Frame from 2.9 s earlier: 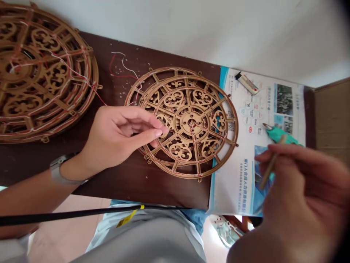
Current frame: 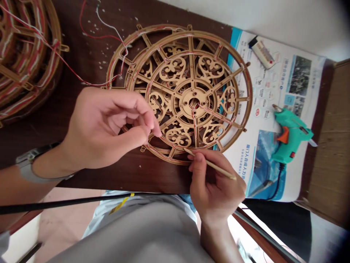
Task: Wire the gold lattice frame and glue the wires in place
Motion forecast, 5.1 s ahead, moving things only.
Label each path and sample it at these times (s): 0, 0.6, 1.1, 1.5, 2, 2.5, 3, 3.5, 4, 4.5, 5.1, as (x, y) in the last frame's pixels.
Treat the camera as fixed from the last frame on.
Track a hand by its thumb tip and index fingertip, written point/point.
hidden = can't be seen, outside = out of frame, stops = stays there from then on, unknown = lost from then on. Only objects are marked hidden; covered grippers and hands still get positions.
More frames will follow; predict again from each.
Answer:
thin wooden stick: (211, 164) (209, 165) (204, 169) (210, 152) (208, 169) (204, 168) (208, 146) (219, 184) (224, 168) (225, 160) (222, 142)
red and white wire: (161, 139) (161, 140) (161, 139) (163, 140) (164, 140) (164, 139) (164, 141) (165, 140) (167, 140) (167, 139) (180, 146)
left hand: (153, 125)/(153, 131) (153, 126)/(154, 132) (155, 127)/(157, 131) (155, 131)/(158, 136) (153, 129)/(158, 137) (155, 129)/(160, 135) (154, 128)/(158, 134) (155, 129)/(160, 135) (158, 129)/(164, 130) (158, 131)/(165, 132) (167, 150)/(172, 152)
right hand: (195, 155)/(193, 153) (193, 156)/(190, 152) (191, 159)/(185, 154) (193, 149)/(190, 149) (192, 157)/(187, 152) (190, 157)/(184, 154) (191, 143)/(188, 148) (206, 168)/(199, 161) (209, 159)/(206, 155) (210, 152)/(205, 149) (205, 142)/(201, 145)

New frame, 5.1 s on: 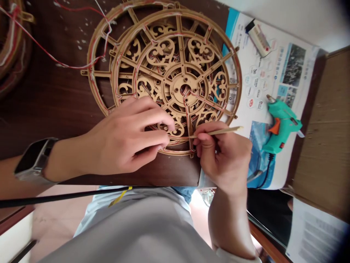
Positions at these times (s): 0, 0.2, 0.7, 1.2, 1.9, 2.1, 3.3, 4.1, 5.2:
thin wooden stick: (215, 132) (215, 126) (213, 125) (233, 142) (201, 150) (200, 151) (196, 152) (197, 149) (213, 153)
red and white wire: (173, 137) (173, 139) (173, 139) (173, 139) (166, 134) (165, 133) (166, 134) (166, 134) (169, 136)
left hand: (159, 143)/(164, 145) (160, 143)/(163, 145) (159, 142)/(163, 145) (160, 143)/(162, 145) (161, 130)/(159, 132) (158, 125)/(158, 129) (161, 129)/(156, 135) (161, 130)/(157, 135) (162, 129)/(159, 130)
right hand: (198, 133)/(194, 137) (198, 128)/(196, 135) (199, 125)/(197, 134) (208, 137)/(204, 136) (184, 144)/(183, 142) (184, 145)/(183, 142) (182, 146)/(178, 142) (182, 142)/(177, 142) (196, 148)/(198, 143)

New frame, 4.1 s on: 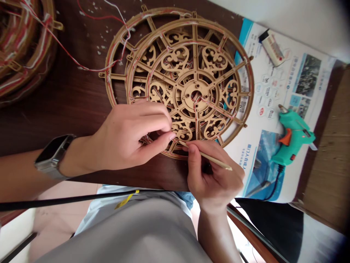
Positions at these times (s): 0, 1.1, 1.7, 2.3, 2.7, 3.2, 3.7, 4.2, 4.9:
thin wooden stick: (206, 156) (221, 161) (222, 156) (217, 131) (223, 141) (222, 137) (221, 137) (222, 143) (220, 152)
left hand: (170, 134)/(166, 138) (172, 133)/(169, 134) (171, 133)/(168, 134) (171, 130)/(170, 135) stops
right hand: (190, 147)/(185, 147) (204, 154)/(207, 149) (206, 150)/(205, 146) (201, 132)/(200, 144) (206, 138)/(204, 146) (205, 137)/(203, 147) (202, 137)/(201, 148) (206, 140)/(202, 149) (200, 148)/(197, 149)

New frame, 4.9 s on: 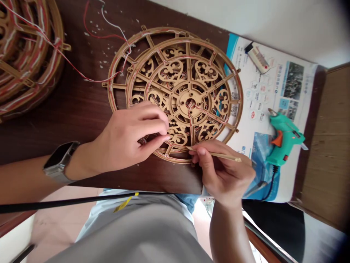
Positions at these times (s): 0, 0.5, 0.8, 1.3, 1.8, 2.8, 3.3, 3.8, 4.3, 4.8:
thin wooden stick: (213, 154) (208, 153) (209, 154) (205, 158) (204, 157) (201, 162) (207, 159) (204, 161) stops
left hand: (168, 133)/(164, 139) (168, 134)/(164, 140) (168, 133)/(164, 141) (168, 134)/(165, 141) (168, 134)/(165, 142) (168, 135)/(165, 141) (169, 134)/(164, 141) (169, 134)/(164, 141) (138, 99)/(145, 93) (153, 118)/(165, 101)
right hand: (196, 151)/(192, 151) (193, 151)/(189, 153) (192, 151)/(188, 154) (189, 154)/(184, 155) (188, 153)/(181, 155) (192, 157)/(182, 151) (194, 155)/(187, 151) stops

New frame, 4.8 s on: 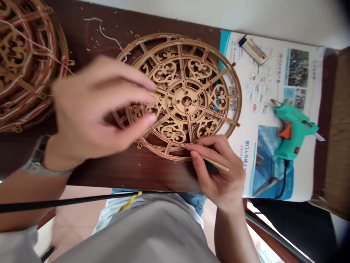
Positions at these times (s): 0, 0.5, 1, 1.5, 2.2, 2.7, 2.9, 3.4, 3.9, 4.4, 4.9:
thin wooden stick: (205, 158) (206, 157) (207, 158) (221, 156) (213, 158) (201, 153) (200, 153) (196, 137) (186, 133) (179, 141) (218, 130)
red and white wire: (167, 140) (177, 144) (181, 144) (180, 144) (175, 142) (171, 140) (171, 141) (171, 143) (172, 142) (173, 144) (179, 145)
left hand: (149, 118)/(156, 100) (170, 155)/(178, 149) (175, 156)/(178, 143) (176, 157)/(181, 142) (171, 139)/(176, 141) (168, 139)/(173, 142) (169, 140)/(173, 140) (170, 143)/(173, 141) (170, 142)/(171, 142) (169, 143)/(171, 143) (170, 144)/(172, 148)
right hand: (193, 154)/(186, 146) (192, 154)/(186, 144) (193, 155)/(189, 145) (202, 151)/(197, 146) (196, 154)/(193, 147) (187, 151)/(184, 148) (187, 150)/(182, 149) (187, 134)/(182, 144) (181, 128)/(185, 148) (182, 128)/(190, 148) (203, 132)/(198, 138)

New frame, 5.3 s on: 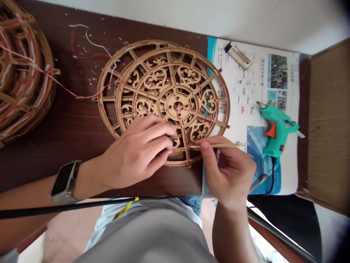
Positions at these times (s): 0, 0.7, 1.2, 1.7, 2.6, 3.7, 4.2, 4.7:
thin wooden stick: (216, 145) (218, 149) (227, 145) stops
teal hot glue gun: (279, 127) (279, 127) (279, 127) (280, 125) (251, 179) (213, 179) (206, 186) (203, 187)
red and white wire: (176, 148) (176, 148) (174, 150) (173, 151) (172, 151) (168, 150) stops
left hand: (168, 150)/(169, 151) (169, 143)/(170, 145) (169, 143)/(171, 145) (163, 143)/(173, 150) (167, 146)/(169, 147) stops
right hand: (202, 144)/(197, 144) (205, 145)/(198, 146) (232, 151)/(232, 139) (266, 134)/(276, 135) (229, 191)/(234, 182) (200, 179)/(202, 172) (200, 187)/(205, 176) (206, 191)/(204, 179)

